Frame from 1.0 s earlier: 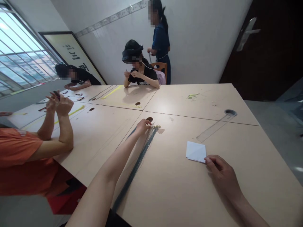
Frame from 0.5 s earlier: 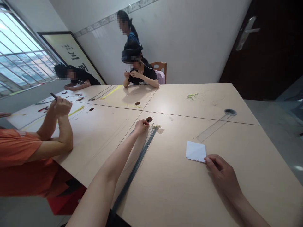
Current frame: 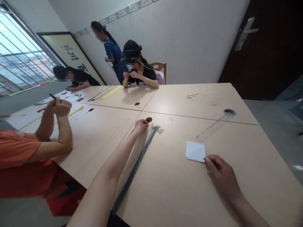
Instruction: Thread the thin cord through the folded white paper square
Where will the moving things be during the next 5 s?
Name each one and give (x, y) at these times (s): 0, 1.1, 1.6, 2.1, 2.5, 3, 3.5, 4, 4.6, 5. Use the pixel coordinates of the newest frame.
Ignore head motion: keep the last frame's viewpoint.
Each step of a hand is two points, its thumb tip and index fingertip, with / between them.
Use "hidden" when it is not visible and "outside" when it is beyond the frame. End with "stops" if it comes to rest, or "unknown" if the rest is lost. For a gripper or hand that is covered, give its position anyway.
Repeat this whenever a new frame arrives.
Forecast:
thin cord with metal tip: hidden hidden hidden hidden (121, 127) (147, 133) (187, 202) (189, 188) (191, 189) (151, 170)
left hand: (148, 125)/(148, 125) (147, 125)/(148, 124) (147, 124)/(147, 125) (126, 97)/(125, 98) (92, 33)/(91, 36) unknown
right hand: (208, 160)/(206, 162) (208, 161)/(206, 162) (206, 163)/(205, 164) (206, 165)/(206, 166) (206, 168)/(205, 167) unknown

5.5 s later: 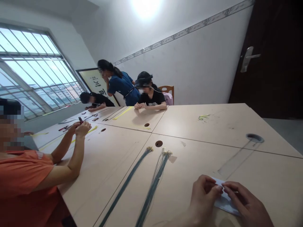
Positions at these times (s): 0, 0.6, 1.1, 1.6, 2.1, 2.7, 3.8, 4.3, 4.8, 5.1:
left hand: (222, 188)/(216, 183) (221, 193)/(221, 189) (220, 191)/(220, 189) (221, 190)/(221, 191) (218, 188)/(219, 190) (219, 190)/(219, 191) (224, 180)/(225, 184) (222, 183)/(225, 187) (222, 187)/(225, 190) (224, 183)/(225, 186)
right hand: (226, 190)/(225, 187) (225, 188)/(222, 187) (224, 191)/(221, 189) (225, 187)/(223, 189) (224, 188)/(222, 189) (224, 192)/(222, 191) (229, 182)/(226, 182) (228, 185)/(226, 185) (227, 189)/(226, 188) (230, 183)/(228, 185)

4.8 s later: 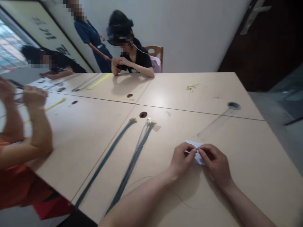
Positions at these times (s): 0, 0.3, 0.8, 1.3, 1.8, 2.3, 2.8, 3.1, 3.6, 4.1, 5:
thin cord with metal tip: (193, 208) (195, 201) (196, 199) (195, 198) (191, 208) (192, 208) (192, 202) (195, 199) (195, 198) (195, 197) (196, 203)
right hand: (200, 151)/(199, 151) (203, 147)/(201, 149) (204, 146)/(202, 150) (203, 147)/(202, 151) (199, 152)/(200, 153) (200, 152)/(200, 153) (200, 150)/(200, 150) (202, 148)/(201, 148) (202, 148)/(201, 148) (202, 147)/(202, 148) (204, 151)/(204, 152)

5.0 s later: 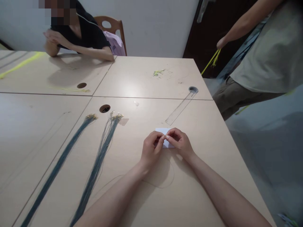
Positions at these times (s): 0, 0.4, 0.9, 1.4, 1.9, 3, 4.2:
thin cord with metal tip: (162, 187) (163, 188) (163, 187) (158, 197) (151, 225) outside (162, 190)
clear plastic ruler: (180, 108) (180, 108) (180, 108) (180, 108) (184, 106) (175, 108) (191, 105)
left hand: (164, 138)/(165, 140) (165, 137)/(166, 140) (164, 137)/(166, 139) (162, 139)/(163, 141) (161, 150)/(162, 151) (154, 159)/(157, 159) (166, 137)/(166, 139)
right hand: (167, 137)/(168, 138) (169, 136)/(168, 138) (170, 134)/(169, 138) (176, 129)/(175, 127) (169, 120)/(176, 112) (172, 105)/(173, 102) (180, 123)/(179, 124)

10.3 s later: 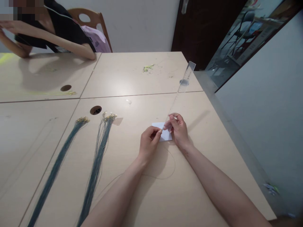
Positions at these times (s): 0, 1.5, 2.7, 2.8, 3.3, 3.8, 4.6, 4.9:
thin cord with metal tip: (163, 179) (163, 179) (159, 186) (159, 186) (158, 182) (158, 175) stops
clear plastic ruler: (179, 95) (179, 95) (174, 108) (173, 106) (167, 103) stops
right hand: (172, 116)/(170, 117) (172, 116)/(170, 117) (177, 119)/(178, 116) (178, 119)/(179, 117) (159, 127)/(157, 127) (159, 128)/(159, 128) stops

